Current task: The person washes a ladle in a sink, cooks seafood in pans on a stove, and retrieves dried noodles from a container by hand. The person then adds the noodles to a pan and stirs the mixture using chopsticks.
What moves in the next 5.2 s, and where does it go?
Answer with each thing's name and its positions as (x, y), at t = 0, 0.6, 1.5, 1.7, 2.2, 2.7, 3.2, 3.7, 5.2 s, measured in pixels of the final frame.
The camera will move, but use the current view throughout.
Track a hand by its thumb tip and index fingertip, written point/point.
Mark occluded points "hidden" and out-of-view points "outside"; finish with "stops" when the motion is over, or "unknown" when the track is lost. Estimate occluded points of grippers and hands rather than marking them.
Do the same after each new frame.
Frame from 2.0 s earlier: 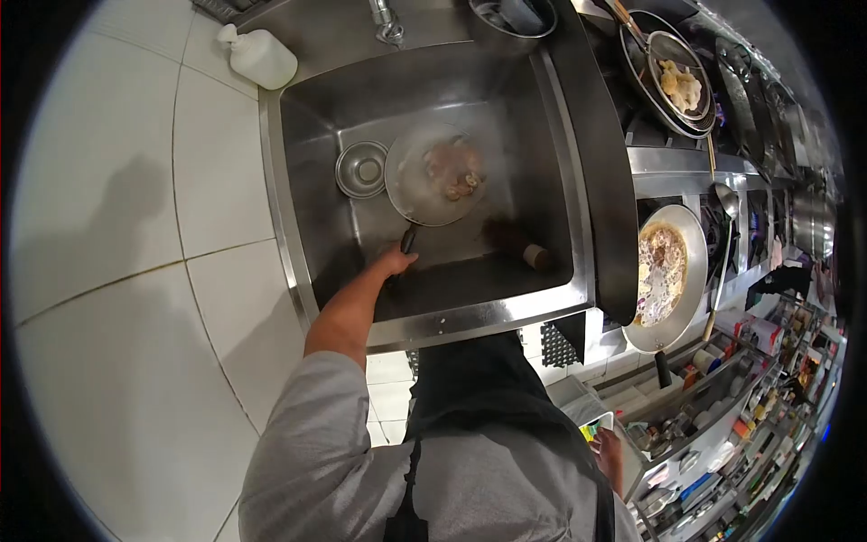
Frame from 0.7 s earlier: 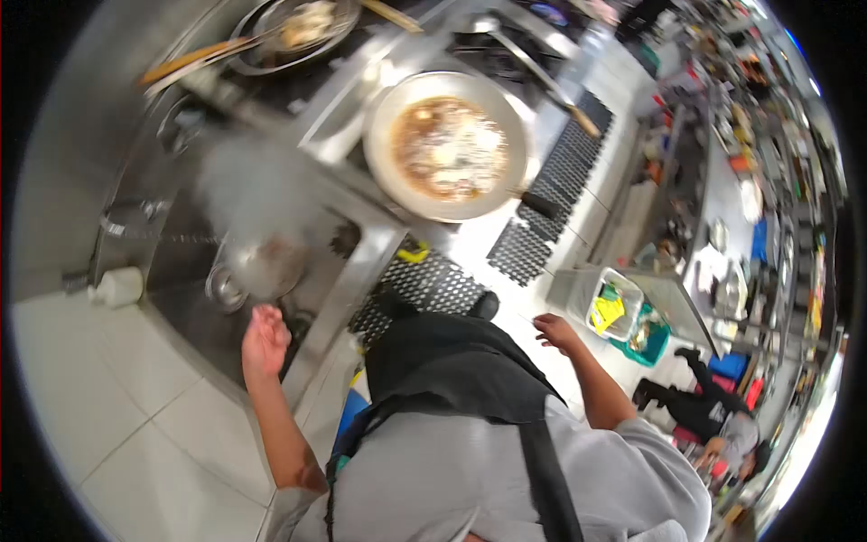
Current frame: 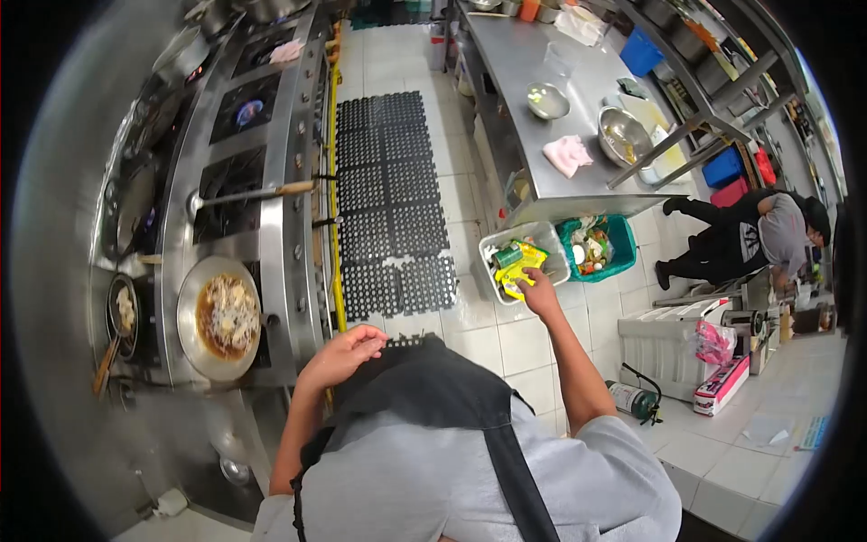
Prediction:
left hand: (380, 341)/(386, 340) (394, 162)/(397, 170) (488, 149)/(489, 159) (486, 149)/(482, 160) (432, 159)/(432, 173) (421, 163)/(421, 172) (442, 150)/(431, 161) (422, 153)/(421, 162) outside
right hand: (518, 281)/(525, 271) (541, 148)/(552, 135) (537, 132)/(555, 131) (540, 135)/(559, 135) (536, 134)/(554, 134) (531, 133)/(551, 121) (473, 166)/(491, 156) (458, 174)/(476, 163) outside/(486, 6)

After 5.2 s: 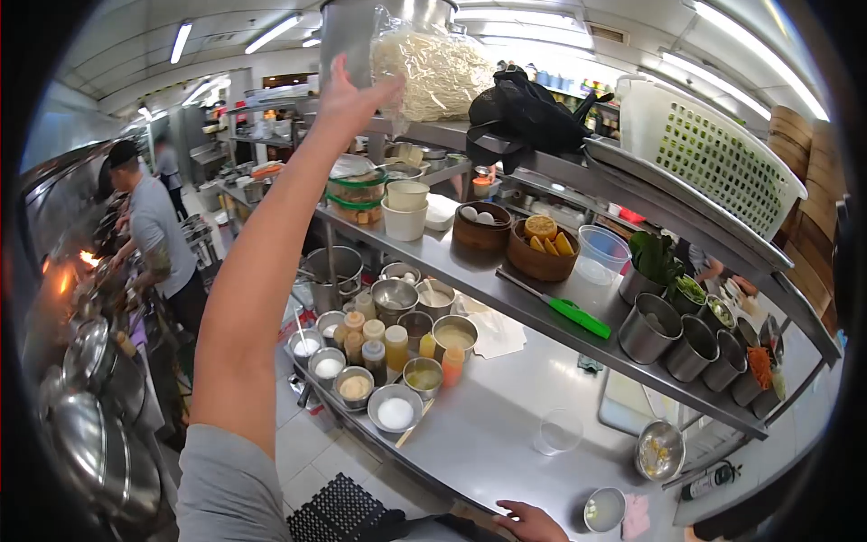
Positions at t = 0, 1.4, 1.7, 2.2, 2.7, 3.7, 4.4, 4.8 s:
clear plastic noodle bag with green label: (431, 75) (381, 507) outside outside outside hidden hidden hidden
block of dried noodles: (433, 77) (377, 514) outside outside outside hidden hidden hidden
left hand: (401, 84)/(336, 57) outside/(312, 534) outside outside outside unknown
right hand: (496, 518)/(499, 505) (477, 483)/(448, 470) outside/(439, 533) outside outside unknown

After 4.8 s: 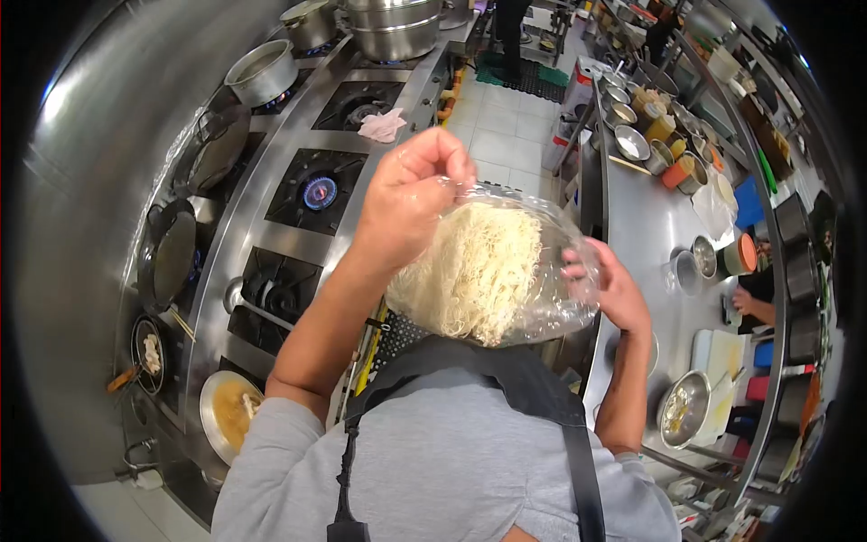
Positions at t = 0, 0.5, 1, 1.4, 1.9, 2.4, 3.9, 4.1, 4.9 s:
clear plastic noodle bag with green label: (488, 268) (405, 200) (486, 204) (494, 225) (457, 159) (438, 195) (500, 316) (510, 310) (523, 302)
block of dried noodles: (474, 271) (419, 215) (483, 215) (489, 232) (459, 177) (433, 199) (503, 309) (512, 304) (524, 297)
left hand: (460, 190)/(450, 176) outside (369, 51)/(414, 92) (347, 97)/(355, 140) (440, 184)/(475, 183) (429, 179)/(483, 192) (496, 301)/(486, 301) (509, 293)/(499, 293) (527, 287)/(527, 283)
right hand: (579, 296)/(579, 246) (499, 280)/(476, 190) (531, 202)/(508, 182) (534, 206)/(512, 207) (461, 272)/(522, 204) (546, 251)/(595, 188) (512, 326)/(500, 327) (525, 316)/(515, 316) (529, 311)/(518, 311)

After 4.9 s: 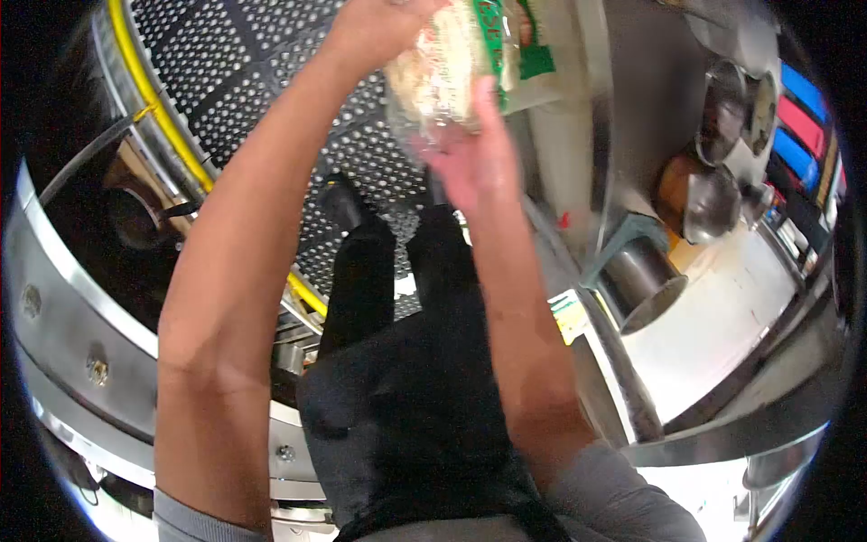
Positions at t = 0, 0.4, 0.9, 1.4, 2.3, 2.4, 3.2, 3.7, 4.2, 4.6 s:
clear plastic noodle bag with green label: (458, 61) (467, 47) (494, 74) (457, 146) (575, 327) (565, 306) stops
block of dried noodles: (454, 54) (472, 22) (491, 43) (466, 48) (466, 48) (466, 48) (466, 48) (434, 56) (438, 58) (431, 53)
left hand: outside (415, 58)/(409, 64) (471, 128)/(476, 113) (414, 172)/(410, 152) (410, 248)/(413, 226) (401, 240)/(403, 220) (472, 84)/(439, 57) (497, 105)/(464, 70) (505, 97)/(480, 47) (501, 87)/(467, 46)
right hand: (494, 83)/(454, 79) (503, 54)/(490, 52) (499, 101)/(490, 99) (463, 182)/(452, 168) (595, 323)/(598, 318) (571, 301)/(580, 295) (521, 295)/(536, 280) (521, 111)/(541, 87) (503, 100)/(537, 72) (489, 110)/(524, 73)

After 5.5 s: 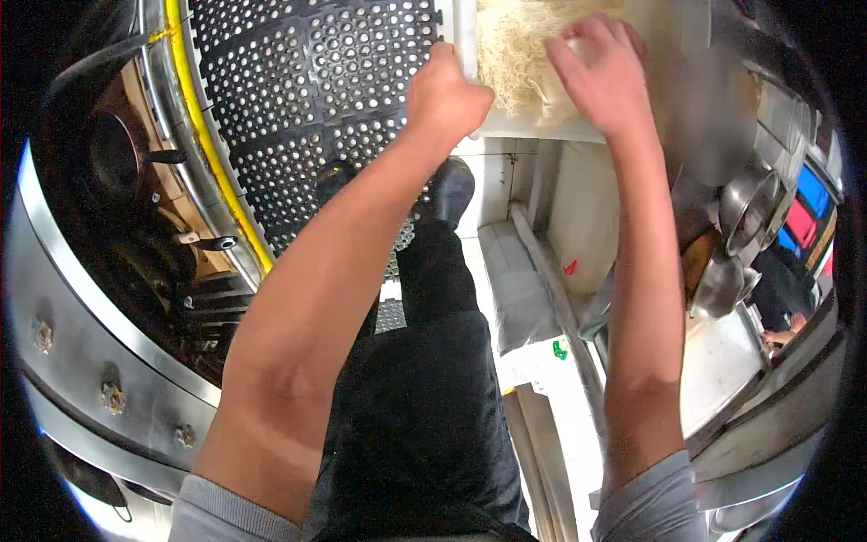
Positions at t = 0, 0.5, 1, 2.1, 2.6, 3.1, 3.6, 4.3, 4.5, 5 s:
translucent plastic noodle container: (549, 68) (550, 94) stops
block of dried noodles: (542, 65) (560, 54) (564, 62) (557, 66) (550, 84) (566, 78) (569, 79) (594, 80) (619, 83) (625, 80)
sheet of dried noodles: hidden hidden hidden hidden hidden hidden hidden (512, 112) (520, 92) (518, 90)
left hand: (477, 93)/(453, 61) (533, 69)/(537, 36) (535, 66)/(514, 29) (532, 40)/(530, 26) (512, 58)/(510, 47) (552, 48)/(550, 24) (541, 62)/(512, 14) (589, 52)/(594, 43) (524, 38)/(525, 8) (501, 23)/(503, 19)
right hand: (550, 43)/(569, 26) (586, 36)/(579, 34) (559, 24)/(576, 54) (557, 114)/(611, 83) (580, 136)/(622, 110) (626, 98)/(585, 101) (621, 111)/(593, 114) (621, 109)/(601, 99) (633, 111)/(614, 85) (635, 110)/(619, 84)

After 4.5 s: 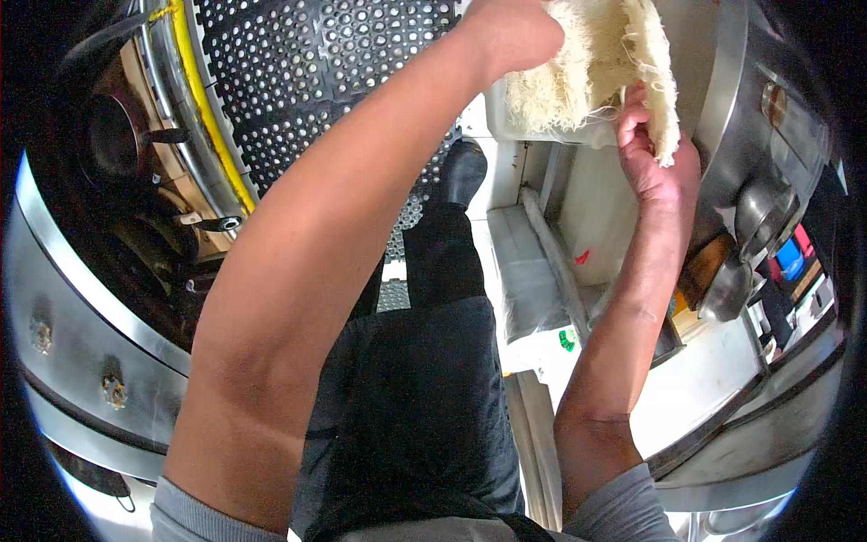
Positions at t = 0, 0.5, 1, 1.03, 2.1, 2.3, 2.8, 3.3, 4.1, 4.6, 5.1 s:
block of dried noodles: (650, 79) (657, 76) (619, 71) (620, 72) (640, 77) (631, 78) (617, 88) (623, 80) (623, 61) (567, 43) (646, 56)
sheet of dried noodles: (553, 79) (553, 76) (547, 88) (547, 89) (553, 105) (549, 91) (568, 102) (572, 46) (556, 133) (438, 204) (432, 198)
left hand: (561, 23)/outside (541, 5)/(540, 2) (584, 26)/(574, 23) (579, 31)/(570, 25) (570, 85)/(551, 70) (574, 31)/(557, 25) (587, 22)/outside (577, 71)/(560, 56) (531, 192)/(533, 152) (342, 356)/(317, 274) (275, 456)/(235, 346)
right hand: (662, 108)/(646, 80) (665, 108)/(651, 80) (640, 111)/(623, 99) (641, 111)/(623, 100) (662, 120)/(644, 91) (655, 118)/(638, 96) (630, 123)/(618, 108) (641, 109)/(628, 88) (643, 105)/(629, 81) (603, 72)/(586, 70) (649, 171)/(591, 137)

